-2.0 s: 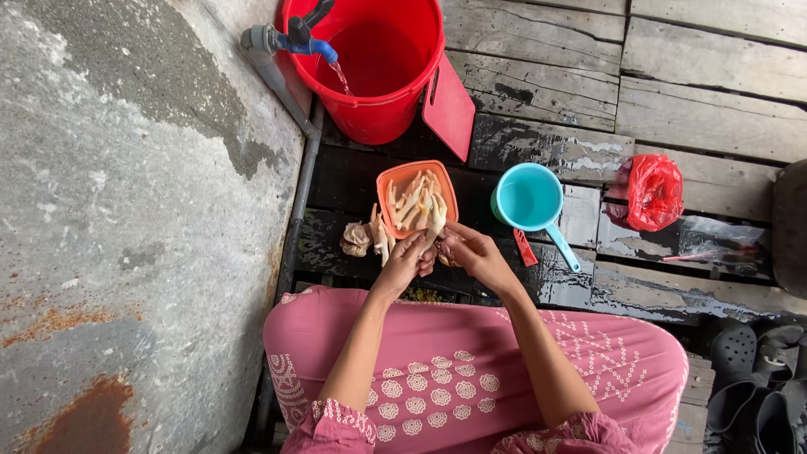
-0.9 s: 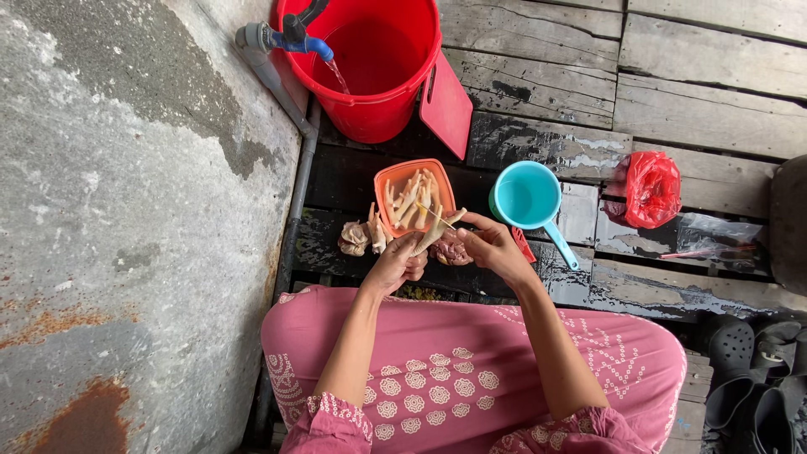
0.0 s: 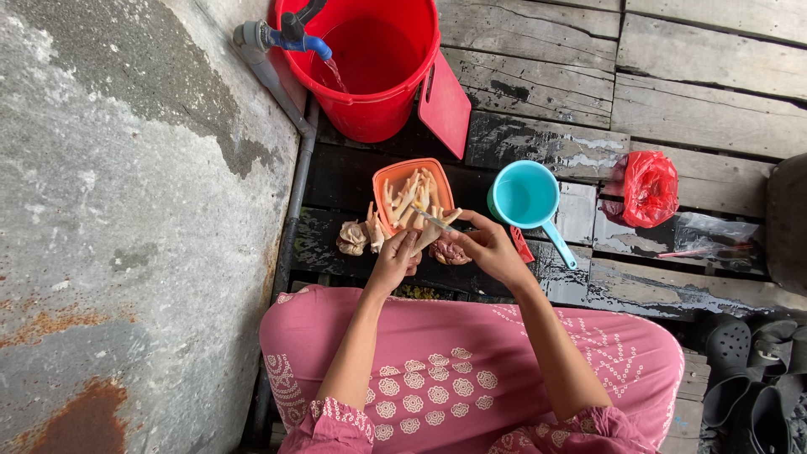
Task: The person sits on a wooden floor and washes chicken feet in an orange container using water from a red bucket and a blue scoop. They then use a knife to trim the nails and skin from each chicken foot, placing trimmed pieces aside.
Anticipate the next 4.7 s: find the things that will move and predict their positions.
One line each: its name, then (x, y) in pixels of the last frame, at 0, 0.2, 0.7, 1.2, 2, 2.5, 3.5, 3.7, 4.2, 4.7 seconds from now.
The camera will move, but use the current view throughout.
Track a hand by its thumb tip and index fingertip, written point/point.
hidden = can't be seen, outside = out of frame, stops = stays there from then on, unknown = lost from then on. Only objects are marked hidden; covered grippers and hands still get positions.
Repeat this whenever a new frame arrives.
small knife: (439, 223) (453, 209) (443, 231) (434, 228) (440, 231) (450, 223) (441, 229) (461, 199) (461, 231) (471, 229)
raw chicken foot: (431, 232) (432, 232) (439, 232) (435, 232) (430, 229) (433, 231) (432, 221) (403, 214) (370, 228) (365, 231)
left hand: (415, 235)/(426, 238) (416, 235)/(429, 237) (425, 240)/(431, 254) (416, 236)/(426, 251) (412, 233)/(424, 249) (415, 235)/(428, 252) (426, 238)/(427, 213) (398, 236)/(400, 224) (383, 243)/(365, 234) (409, 214)/(403, 193)
right hand: (451, 234)/(447, 215) (463, 224)/(450, 218) (461, 230)/(452, 209) (449, 237)/(442, 215) (449, 239)/(443, 221) (458, 233)/(445, 219) (452, 235)/(451, 213) (465, 218)/(461, 203) (465, 244)/(472, 242) (474, 243)/(483, 237)

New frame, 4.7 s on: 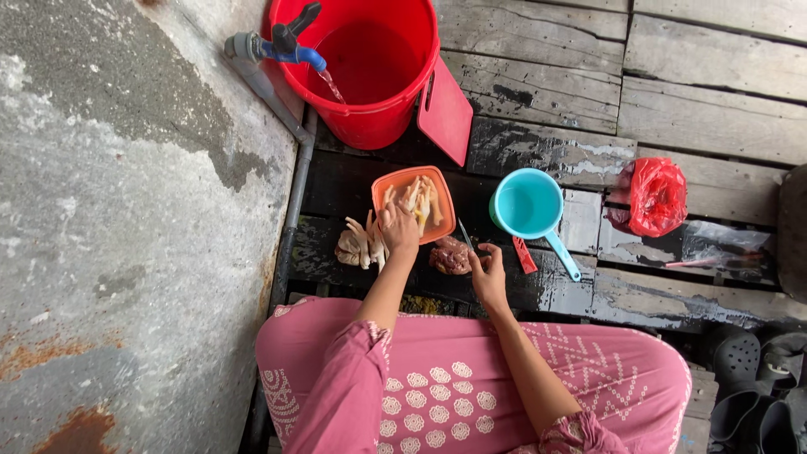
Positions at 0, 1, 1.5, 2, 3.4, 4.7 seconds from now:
small knife: (468, 240) hidden hidden (427, 237) (470, 238) (431, 239)
raw chicken foot: hidden (435, 239) (438, 237) (437, 242) (365, 242) (365, 242)
left hand: (405, 223)/(398, 200) (424, 255)/(420, 234) (427, 257)/(417, 230) (423, 254)/(420, 241) (408, 217)/(400, 208) (425, 261)/(432, 247)
right hand: (470, 254)/(481, 248) (437, 257)/(434, 238) (438, 256)/(429, 245) (444, 253)/(432, 247) (476, 254)/(469, 246) (440, 253)/(429, 242)

